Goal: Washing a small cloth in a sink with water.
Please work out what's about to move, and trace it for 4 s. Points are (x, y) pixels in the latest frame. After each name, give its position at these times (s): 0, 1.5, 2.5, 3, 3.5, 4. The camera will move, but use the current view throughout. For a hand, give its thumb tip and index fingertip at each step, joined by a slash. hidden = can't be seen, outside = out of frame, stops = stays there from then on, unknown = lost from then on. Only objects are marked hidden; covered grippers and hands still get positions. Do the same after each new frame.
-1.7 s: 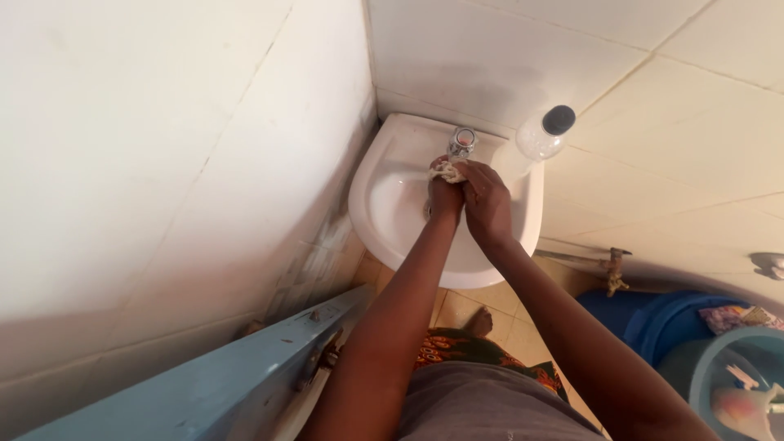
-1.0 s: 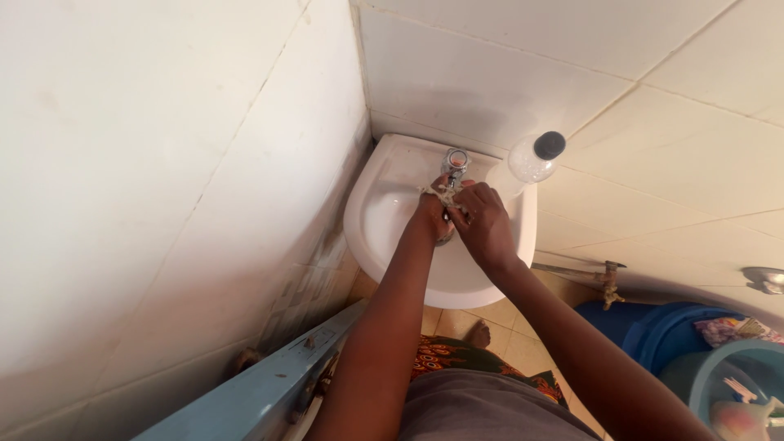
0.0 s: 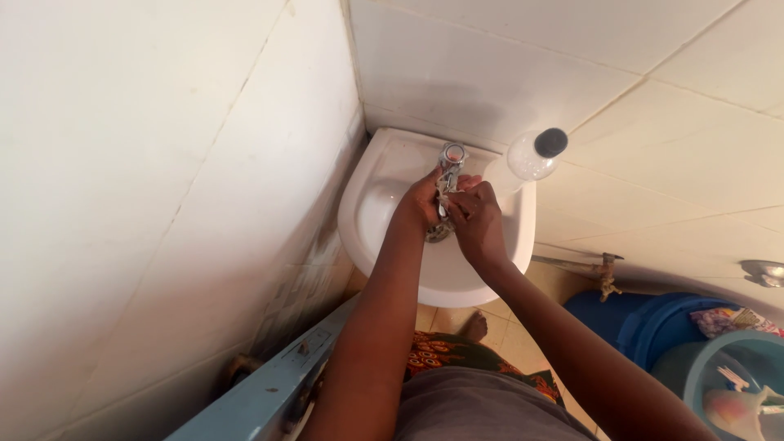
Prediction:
small wet beige cloth: (445, 208) (455, 234) (464, 241) (458, 241) (447, 256) (448, 247)
left hand: (439, 166)/(469, 177) (444, 166)/(470, 177) (439, 198)/(443, 201) (440, 203)/(440, 199) (444, 204)/(443, 206) (445, 202)/(454, 211)
right hand: (449, 204)/(448, 197) (472, 225)/(469, 222) (472, 234)/(472, 225) (461, 226)/(465, 223) (451, 231)/(445, 228) (456, 209)/(446, 218)

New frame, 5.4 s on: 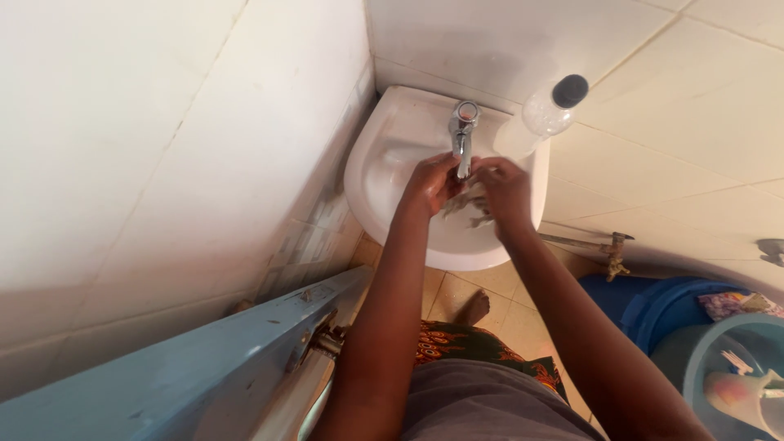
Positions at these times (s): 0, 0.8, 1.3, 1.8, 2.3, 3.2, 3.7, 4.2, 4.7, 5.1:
small wet beige cloth: (468, 201) (453, 188) (455, 188) (455, 189) (456, 188) (457, 185) (457, 192) (464, 200) (457, 192) (461, 189)
left hand: (457, 154)/(465, 158) (453, 150)/(464, 152) (450, 152)/(461, 151) (452, 152)/(461, 157) (452, 150)/(463, 153) (456, 149)/(462, 154) (452, 147)/(459, 154) (453, 154)/(452, 148) (455, 166)/(450, 156) (458, 166)/(452, 171)
right hand: (478, 164)/(475, 168) (456, 183)/(454, 169) (463, 158)/(459, 146) (465, 157)/(462, 147) (470, 172)/(467, 159) (471, 158)/(466, 146) (481, 171)/(473, 161) (484, 186)/(476, 180) (479, 152)/(469, 147) (470, 149)/(467, 143)

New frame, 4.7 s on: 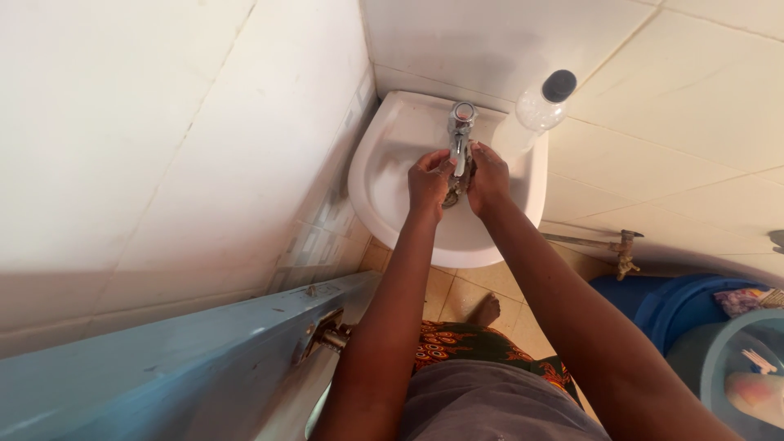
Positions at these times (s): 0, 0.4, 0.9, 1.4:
small wet beige cloth: (457, 186) (460, 183) (465, 191) (439, 195)
left hand: (454, 160)/(449, 151) (457, 160)/(451, 166) (458, 159)/(453, 169) (417, 183)/(428, 186)
right hand: (477, 145)/(467, 141) (468, 143)/(465, 137) (473, 167)/(476, 159) (451, 188)/(444, 197)

